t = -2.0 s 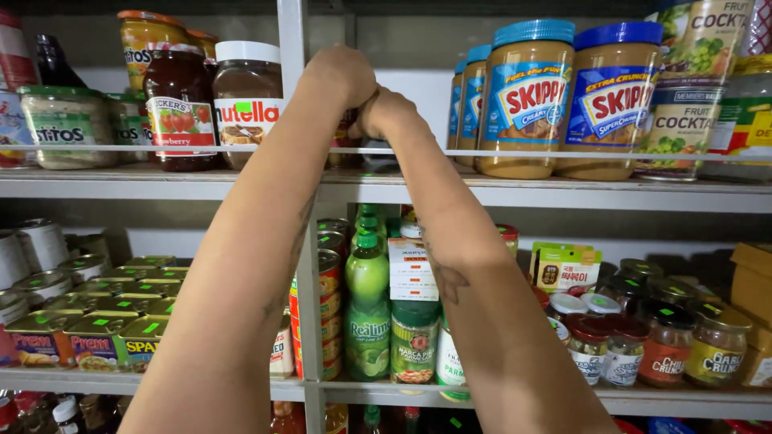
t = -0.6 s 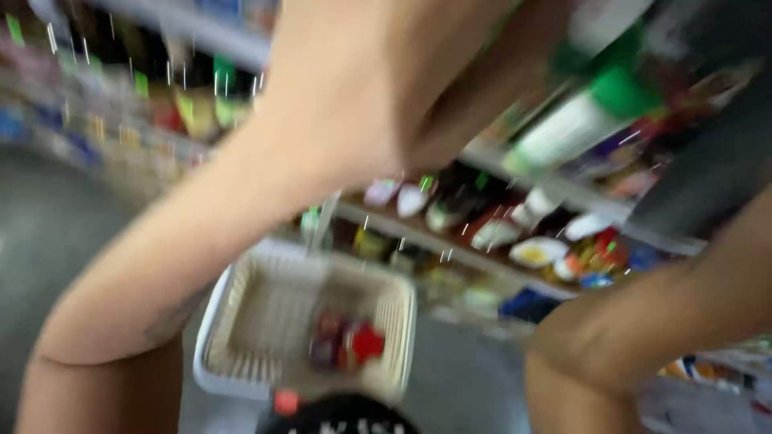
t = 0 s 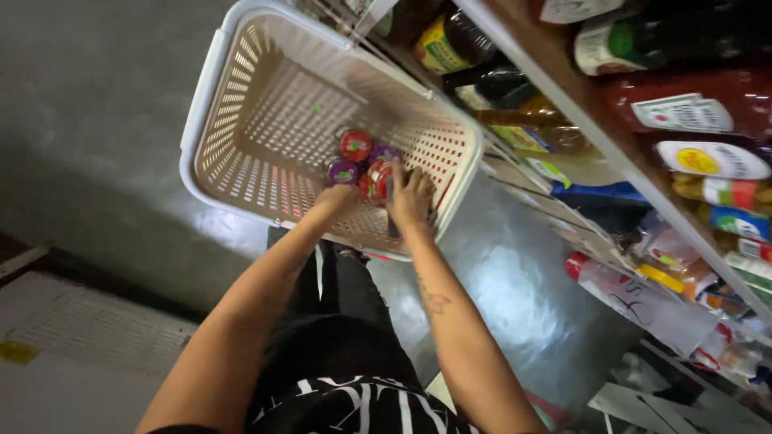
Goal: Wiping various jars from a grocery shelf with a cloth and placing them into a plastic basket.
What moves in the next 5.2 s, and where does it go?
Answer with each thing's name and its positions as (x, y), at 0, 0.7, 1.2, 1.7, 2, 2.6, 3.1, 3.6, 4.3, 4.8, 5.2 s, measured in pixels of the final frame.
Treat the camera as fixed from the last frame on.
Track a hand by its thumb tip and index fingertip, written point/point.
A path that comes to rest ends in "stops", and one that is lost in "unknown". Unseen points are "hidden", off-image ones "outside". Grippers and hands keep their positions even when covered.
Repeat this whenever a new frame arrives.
gray cloth: (396, 207) (416, 221) (543, 300) (624, 338) (687, 433) (585, 298) (655, 426) (696, 359) (603, 320) (493, 260) outside
red-lidded Biscoff spread jar: (376, 183) (388, 214) (538, 162) (538, 276) (583, 217) (639, 303) (657, 295) (709, 373) (651, 300) (636, 268) (643, 334)
left hand: (355, 197)/(354, 195) (368, 242)/(401, 173) (517, 207)/(524, 125) (558, 293)/(598, 162) (568, 221)/(579, 130) (620, 278)/(635, 138) (616, 311)/(625, 125) (538, 204)/(691, 144) (599, 244)/(619, 122) (637, 427)/(735, 230) (590, 326)/(703, 187)
right hand: (377, 195)/(401, 159) (391, 239)/(401, 190) (549, 270)/(714, 229) (679, 300)/(698, 205) (625, 398)/outside (693, 263)/(643, 183) (708, 411)/outside outside (716, 307)/(709, 226) (622, 223)/(589, 181) outside

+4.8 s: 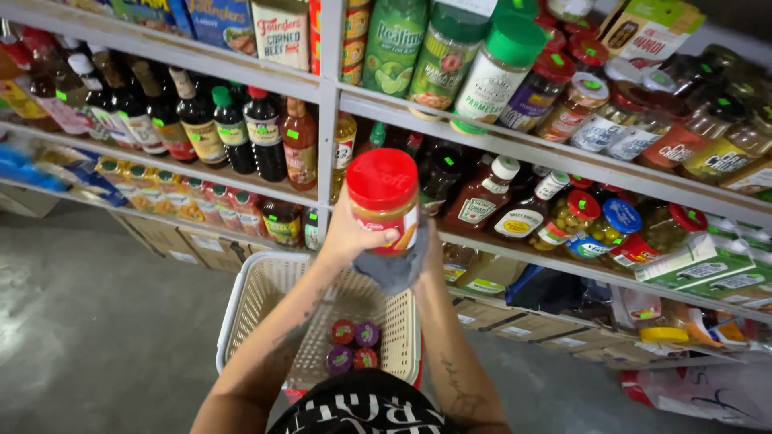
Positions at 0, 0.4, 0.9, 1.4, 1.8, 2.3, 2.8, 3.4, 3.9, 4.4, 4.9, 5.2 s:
gray cloth: (396, 263) (389, 195) (412, 163) (422, 207) (426, 243) (421, 195) (416, 216) (551, 0) outside outside outside outside
red-lidded Biscoff spread jar: (385, 203) (377, 209) (383, 208) (386, 203) (383, 203) (386, 201) (375, 182) outside outside outside outside outside
left hand: (398, 238)/(381, 174) (405, 238)/(374, 172) (403, 218)/(375, 179) (388, 193)/(376, 170) (367, 193)/(364, 169) (379, 191)/(372, 168) (359, 179)/(356, 153) outside outside outside outside outside
right hand: (426, 211)/(410, 206) (380, 187)/(377, 157) (416, 180)/(424, 149) (430, 189)/(402, 177) (424, 197)/(399, 182) (430, 172)/(402, 168) (434, 205)/(422, 190) (472, 17)/outside outside outside outside outside

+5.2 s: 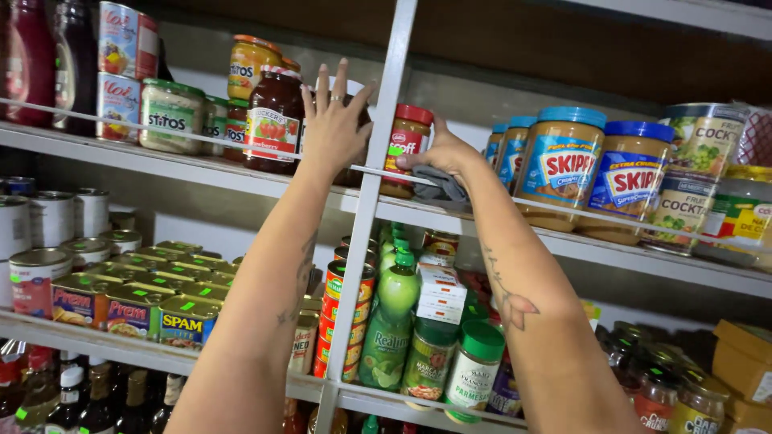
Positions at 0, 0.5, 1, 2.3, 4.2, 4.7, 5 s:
gray cloth: (437, 184) (430, 181) (440, 180) (446, 176) (570, 331) outside outside
red-lidded Biscoff spread jar: (405, 149) (404, 147) (410, 144) (406, 167) hidden hidden hidden
left hand: (374, 127)/(373, 84) (363, 127)/(366, 87) (366, 114)/(333, 62) (419, 140)/(415, 106) unknown
right hand: (399, 165)/(427, 107) (393, 162)/(417, 110) (400, 163)/(417, 121) (427, 150)/(422, 108) (468, 324)/(472, 299) outside outside

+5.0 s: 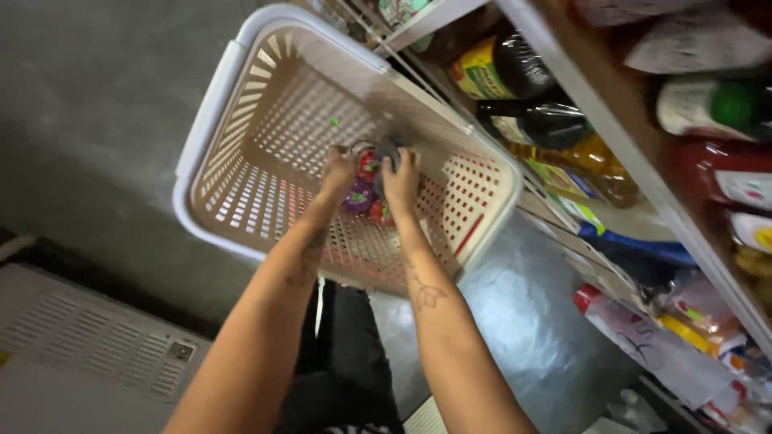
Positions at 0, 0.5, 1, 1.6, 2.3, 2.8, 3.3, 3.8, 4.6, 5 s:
gray cloth: (386, 163) (392, 146) (427, 209) outside hidden hidden hidden hidden hidden outside
Goober jar with red checkered lid: (367, 162) (368, 144) (399, 218) hidden hidden hidden hidden hidden hidden hidden
left hand: (360, 157)/(348, 150) (365, 159)/(357, 156) (375, 212)/(409, 143) outside/(719, 268) outside outside outside unknown
right hand: (383, 159)/(397, 147) (372, 155)/(389, 132) (404, 205)/(441, 157) outside unknown

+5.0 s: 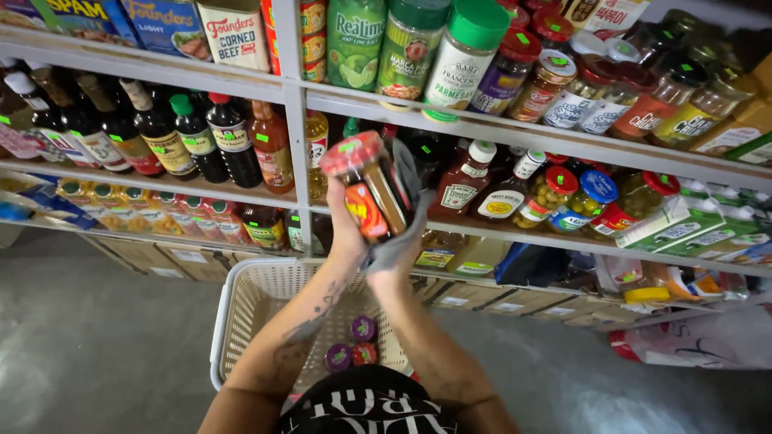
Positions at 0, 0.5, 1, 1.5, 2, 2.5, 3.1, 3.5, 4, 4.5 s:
gray cloth: (404, 217) (406, 213) (390, 182) (370, 224) (393, 223) (383, 173) outside outside outside outside
Goober jar with red checkered lid: (365, 189) (380, 203) (371, 220) (375, 181) (376, 179) (361, 169) outside outside outside outside
left hand: (327, 182)/(361, 161) (375, 204)/(377, 183) (395, 242)/(371, 197) (377, 201)/(370, 177) (349, 178)/(358, 169) (370, 180)/(368, 159) outside outside outside outside
right hand: (420, 203)/(404, 178) (417, 190)/(417, 161) (433, 191)/(422, 171) (362, 226)/(398, 189) (387, 215)/(411, 184) (379, 194)/(394, 155) outside outside outside outside

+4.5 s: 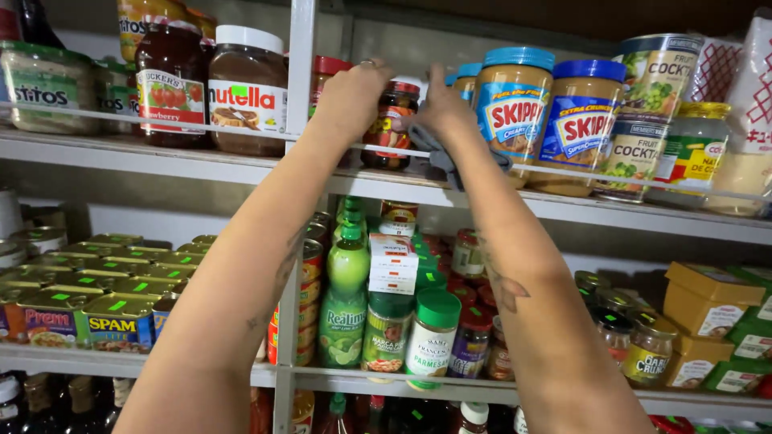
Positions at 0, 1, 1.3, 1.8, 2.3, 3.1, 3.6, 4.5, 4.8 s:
gray cloth: (440, 157) (423, 156) (429, 156) (424, 115) hidden hidden hidden (393, 423) (323, 421)
Goober jar with red checkered lid: outside outside outside outside outside hidden hidden (310, 423) (304, 381)
left hand: (374, 95)/(388, 75) (372, 98)/(370, 98) (377, 99)/(373, 98) unknown
right hand: (396, 130)/(428, 81) (399, 132)/(391, 88) (406, 133)/(395, 86) (416, 93)/(423, 82) (395, 345)/(399, 322) outside outside (382, 405)/(404, 378) (324, 413)/(341, 372)

